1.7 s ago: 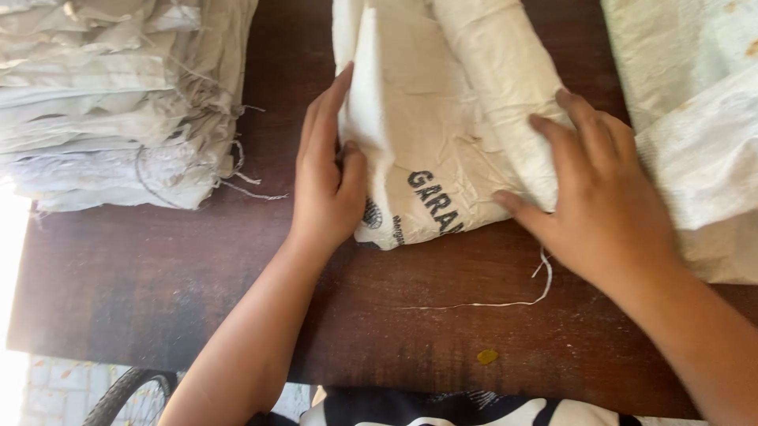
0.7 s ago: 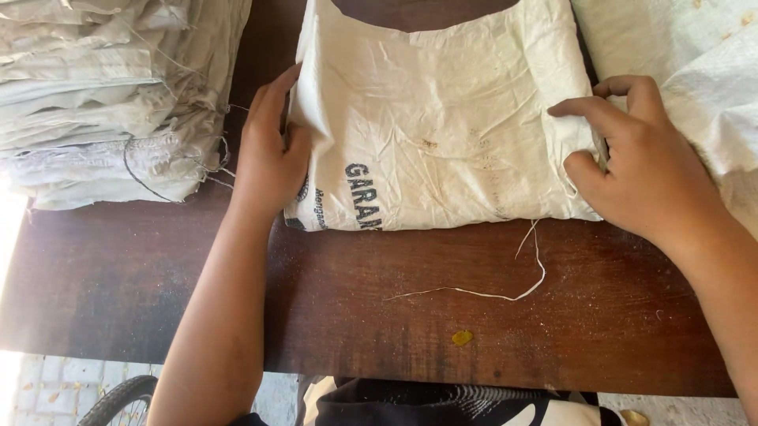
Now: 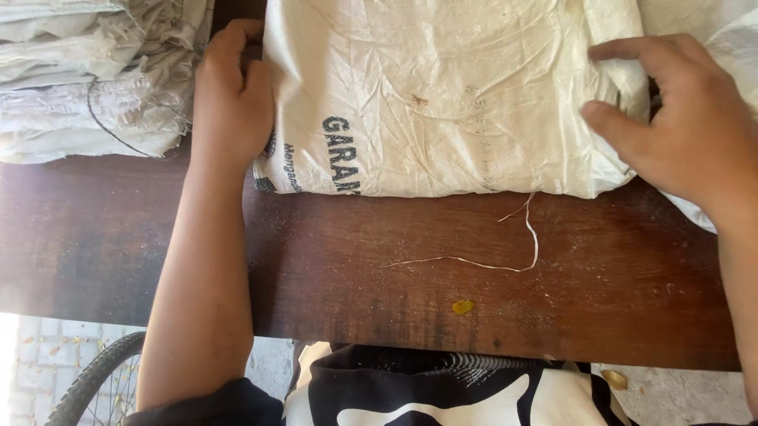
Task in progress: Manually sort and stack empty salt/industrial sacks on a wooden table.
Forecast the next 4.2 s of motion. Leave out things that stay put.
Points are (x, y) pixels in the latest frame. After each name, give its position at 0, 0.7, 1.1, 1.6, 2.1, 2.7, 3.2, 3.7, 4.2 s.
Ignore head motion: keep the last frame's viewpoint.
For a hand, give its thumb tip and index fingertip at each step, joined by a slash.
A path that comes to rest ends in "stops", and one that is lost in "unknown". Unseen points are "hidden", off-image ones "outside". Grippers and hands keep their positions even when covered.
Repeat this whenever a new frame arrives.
cream sack bundle printed GARAM: (444, 83) (448, 82) (436, 82) (426, 81) (433, 83) (429, 81) (438, 76) (396, 15) (409, 44)
left hand: (263, 67)/(268, 31) (299, 65)/(253, 34) (299, 92)/(257, 45) (302, 96)/(267, 56) (301, 97)/(268, 53) (302, 96)/(270, 51) (274, 72)/(261, 47) (352, 111)/(277, 48) (433, 212)/(432, 86)
right hand: (599, 116)/(608, 56) (604, 104)/(655, 16) (588, 88)/outside (574, 97)/outside (565, 102)/(625, 10) (562, 107)/(622, 14) (614, 73)/outside outside (460, 102)/(451, 33)

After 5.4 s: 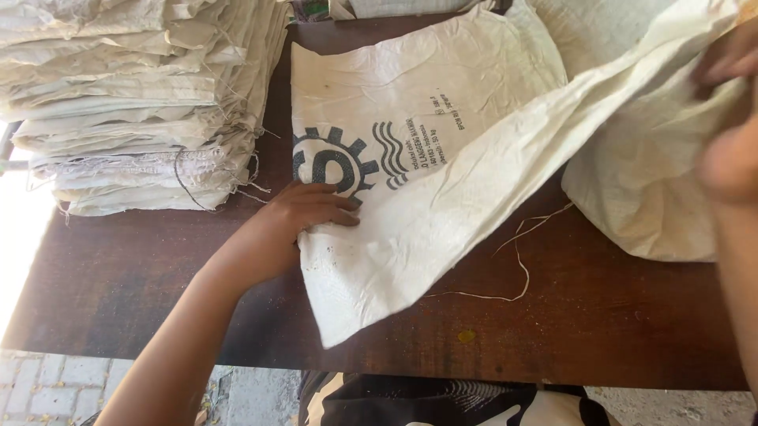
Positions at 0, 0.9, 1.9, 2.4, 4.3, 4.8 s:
cream sack bundle printed GARAM: (426, 166) (423, 173) (441, 157) stops
large rust-stained white sack: (657, 130) (657, 130) outside outside outside (732, 148)
left hand: (315, 236)/(352, 218) (361, 241)/(370, 178) (649, 242)/(695, 212) (666, 177)/(680, 79) (730, 97)/(715, 56) (543, 96)/(543, 96)
right hand: (636, 118)/(612, 130) (497, 326)/(482, 229) (712, 162)/(738, 105) (690, 207)/(730, 199) unknown

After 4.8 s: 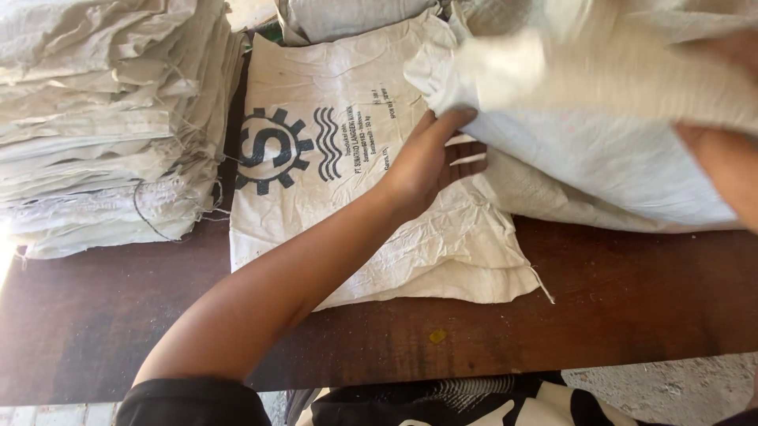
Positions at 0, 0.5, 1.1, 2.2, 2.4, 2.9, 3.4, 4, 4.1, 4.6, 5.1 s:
plain cream woven sack: hidden (305, 79) (374, 166) (371, 173) (379, 181) (449, 137) (444, 173) (420, 176) (421, 172) (400, 153) (390, 163)
large rust-stained white sack: (616, 148) (546, 185) stops
left hand: (466, 113)/(471, 112) (298, 97)/(309, 82) (318, 214)/(311, 172) (305, 224)/(299, 181) (302, 232)/(295, 186) (318, 166)/(310, 137) (345, 283)/(310, 207) (282, 241)/(286, 198) (281, 232)/(263, 203) (289, 256)/(271, 206) (254, 240)/(255, 196)

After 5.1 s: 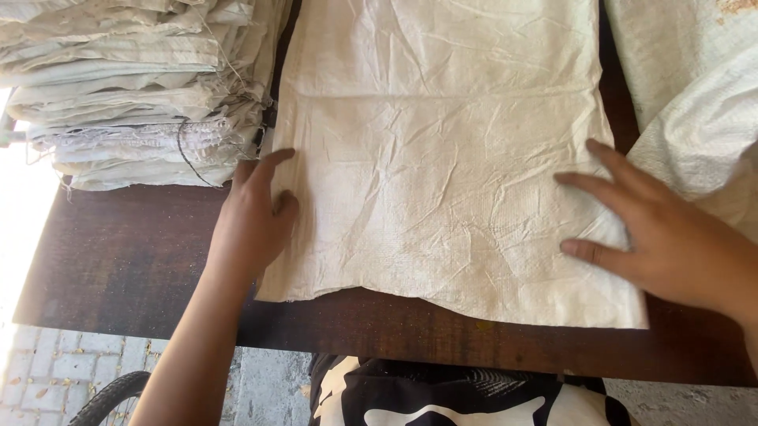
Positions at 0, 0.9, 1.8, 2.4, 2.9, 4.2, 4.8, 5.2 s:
plain cream woven sack: (444, 124) (449, 111) (445, 117) (450, 126) (463, 119) hidden hidden hidden
left hand: (283, 198)/(286, 148) (308, 176)/(274, 118) (279, 171)/(285, 155) (253, 222)/(278, 175) (286, 215)/(301, 203) (327, 161)/(319, 120) (310, 120)/(286, 92) (303, 118)/(277, 71)
right hand: (563, 242)/(560, 172) (572, 190)/(567, 125) (611, 176)/(593, 134) (584, 237)/(568, 167) (620, 200)/(590, 161) outside (595, 97)/(644, 36) (605, 91)/(647, 32)

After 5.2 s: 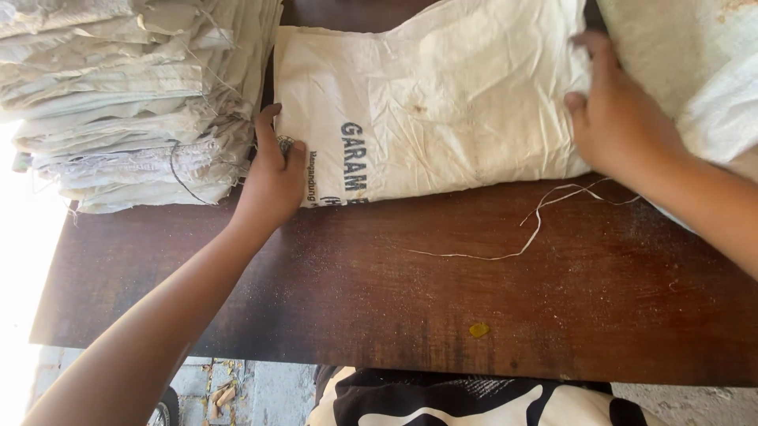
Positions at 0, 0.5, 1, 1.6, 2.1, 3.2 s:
cream sack bundle printed GARAM: (432, 106) (426, 116) (428, 118) (446, 142) (448, 147) (468, 157)
left hand: (294, 140)/(268, 100) (310, 166)/(281, 111) (421, 219)/(420, 150) (315, 148)/(324, 129) (385, 217)/(360, 165) (400, 228)/(369, 147)
right hand: (575, 93)/(608, 35) (564, 111)/(564, 57) (455, 169)/(445, 110) (446, 203)/(446, 167) (519, 185)/(544, 111) (527, 186)/(550, 113)

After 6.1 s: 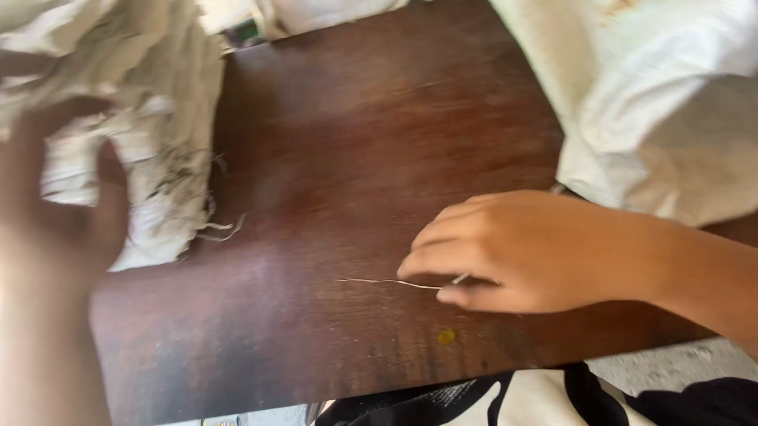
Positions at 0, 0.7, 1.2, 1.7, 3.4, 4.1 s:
rolled white woven sack: hidden hidden (756, 56) (698, 46) (441, 121) (380, 185)
large rust-stained white sack: (651, 95) (742, 99) (731, 108) (727, 105) (622, 133) (622, 133)
left hand: (100, 143)/(102, 117) (639, 177)/(687, 110) (627, 145)/(630, 30) (624, 141)/(640, 20) (414, 117)/(404, 86) (365, 209)/(318, 139)
right hand: (451, 308)/(415, 279) (645, 216)/(630, 178) (687, 129)/(677, 109) (686, 59)/(724, 43) (418, 64)/outside (437, 241)/(396, 209)

